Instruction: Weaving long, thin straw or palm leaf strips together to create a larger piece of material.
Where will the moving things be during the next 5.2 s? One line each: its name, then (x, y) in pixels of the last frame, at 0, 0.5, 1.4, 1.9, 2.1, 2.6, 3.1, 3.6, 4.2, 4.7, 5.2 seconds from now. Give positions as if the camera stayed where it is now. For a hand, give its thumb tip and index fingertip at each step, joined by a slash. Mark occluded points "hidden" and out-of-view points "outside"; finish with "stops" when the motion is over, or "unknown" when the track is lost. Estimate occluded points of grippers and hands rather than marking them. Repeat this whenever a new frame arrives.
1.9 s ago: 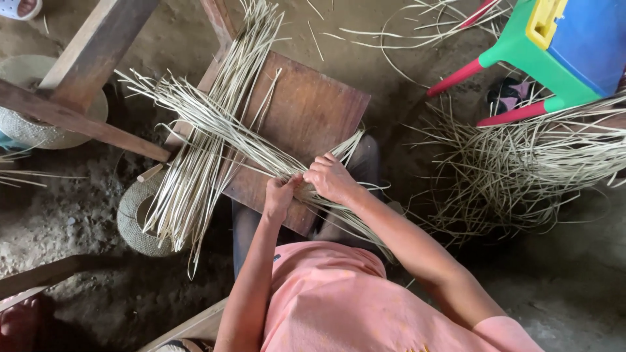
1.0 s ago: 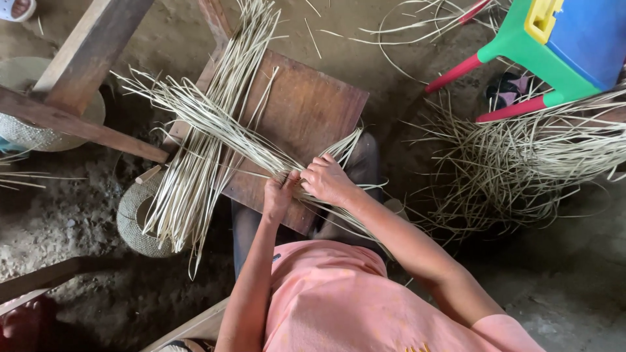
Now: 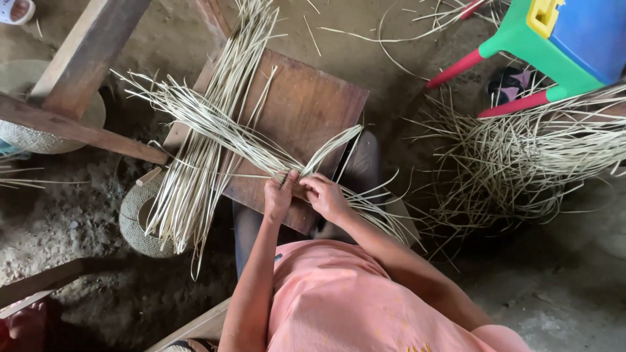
left hand: (296, 166)/(295, 180) (297, 168)/(295, 183) (295, 170)/(293, 186) (296, 171)/(296, 184) (296, 171)/(295, 184) (295, 170)/(296, 180) (291, 171)/(289, 184) (305, 178)/(295, 191) (308, 179)/(304, 180) (307, 177)/(302, 177) (306, 165)/(303, 171)
right hand: (305, 191)/(298, 184) (304, 192)/(300, 181) (303, 193)/(301, 181) (311, 180)/(301, 171) (309, 176)/(306, 169) (301, 176)/(308, 177) (308, 189)/(310, 191) (314, 197)/(318, 201) (328, 174)/(310, 158) (313, 172)/(318, 174) (307, 169)/(317, 172)

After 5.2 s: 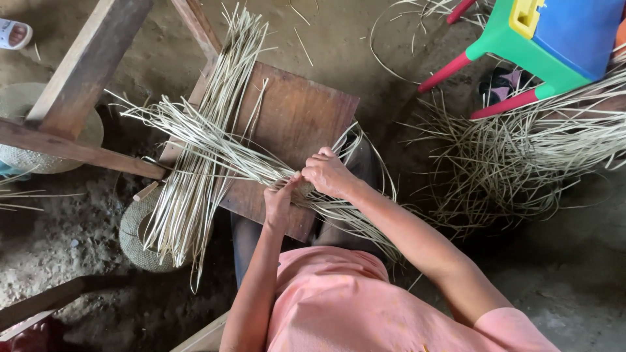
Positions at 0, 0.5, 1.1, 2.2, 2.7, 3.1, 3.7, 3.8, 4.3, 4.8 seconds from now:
left hand: (300, 173)/(298, 178) (299, 174)/(297, 179) (300, 175)/(299, 180) (290, 176)/(290, 190) (298, 178)/(289, 182) (302, 179)/(285, 172) (306, 174)/(290, 166) (305, 175)/(288, 166) (303, 177)/(290, 171) (286, 169)/(288, 168)
right hand: (302, 176)/(312, 179) (303, 179)/(311, 181) (307, 178)/(313, 181) (308, 188)/(310, 193) (307, 205)/(311, 208) (312, 214)/(313, 205) (352, 236)/(361, 203) (311, 232)/(322, 182) (403, 300)/(407, 288) (315, 183)/(321, 195)

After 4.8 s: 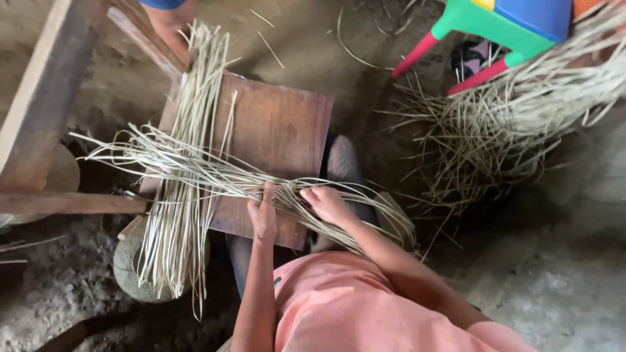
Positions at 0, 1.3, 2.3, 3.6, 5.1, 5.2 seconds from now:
left hand: (269, 181)/(271, 179) (246, 180)/(272, 192) (247, 183)/(270, 180) (248, 186)/(270, 181) (243, 190)/(261, 185) (249, 194)/(257, 190)
right hand: (301, 190)/(309, 200) (289, 195)/(292, 198) (289, 193)/(296, 201) (291, 200)/(298, 204) stops

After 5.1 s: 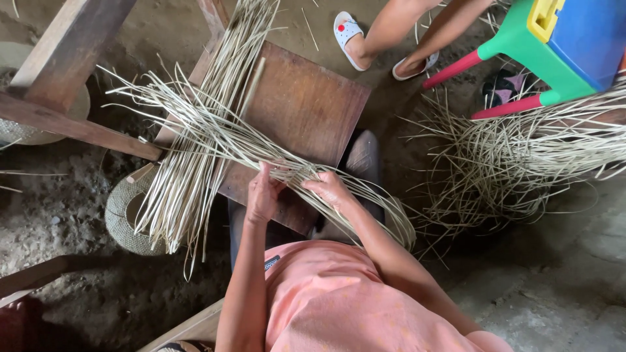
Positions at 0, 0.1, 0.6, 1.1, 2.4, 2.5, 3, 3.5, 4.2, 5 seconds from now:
left hand: (264, 162)/(282, 162) (268, 167)/(276, 166) (290, 183)/(287, 185) (310, 176)/(300, 167) (317, 169)/(307, 164) (317, 169)/(308, 165) (318, 169)/(311, 166) (317, 172)/(310, 167) (322, 173)/(316, 172) (314, 176)/(309, 162)
right hand: (302, 185)/(308, 190) (302, 184)/(308, 189) (295, 190)/(303, 188) (302, 186)/(309, 188) (301, 163)/(304, 163) (300, 163)/(302, 163) (289, 146)/(290, 151) (321, 162)/(315, 150) (299, 160)/(301, 160) (238, 228)/(238, 226)

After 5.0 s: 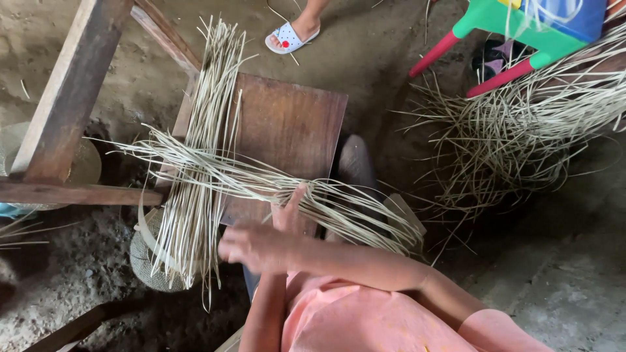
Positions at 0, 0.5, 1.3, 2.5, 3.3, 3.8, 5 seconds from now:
left hand: (302, 191)/(295, 179) (299, 190)/(291, 180) (284, 207)/(277, 222) (290, 207)/(289, 214) (283, 210)/(282, 206) (276, 211)/(280, 209) (286, 208)/(289, 206)
right hand: (232, 257)/(232, 254) (299, 183)/(302, 183) (296, 191)/(301, 188) (294, 202)/(281, 187) (291, 203)/(280, 186) (292, 203)/(282, 186) (278, 203)/(280, 202)

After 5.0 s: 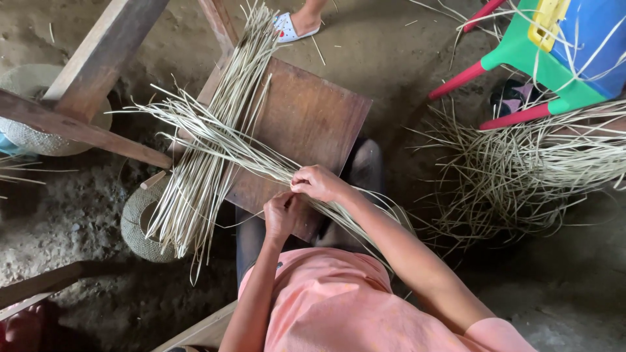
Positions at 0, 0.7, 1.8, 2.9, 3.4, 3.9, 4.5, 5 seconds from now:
right hand: (290, 189)/(293, 189) (309, 194)/(312, 200) (315, 198)/(316, 201) (307, 196)/(305, 196) (296, 193)/(297, 194) (294, 189)/(295, 187) (300, 196)/(304, 194) (308, 200)/(309, 196)

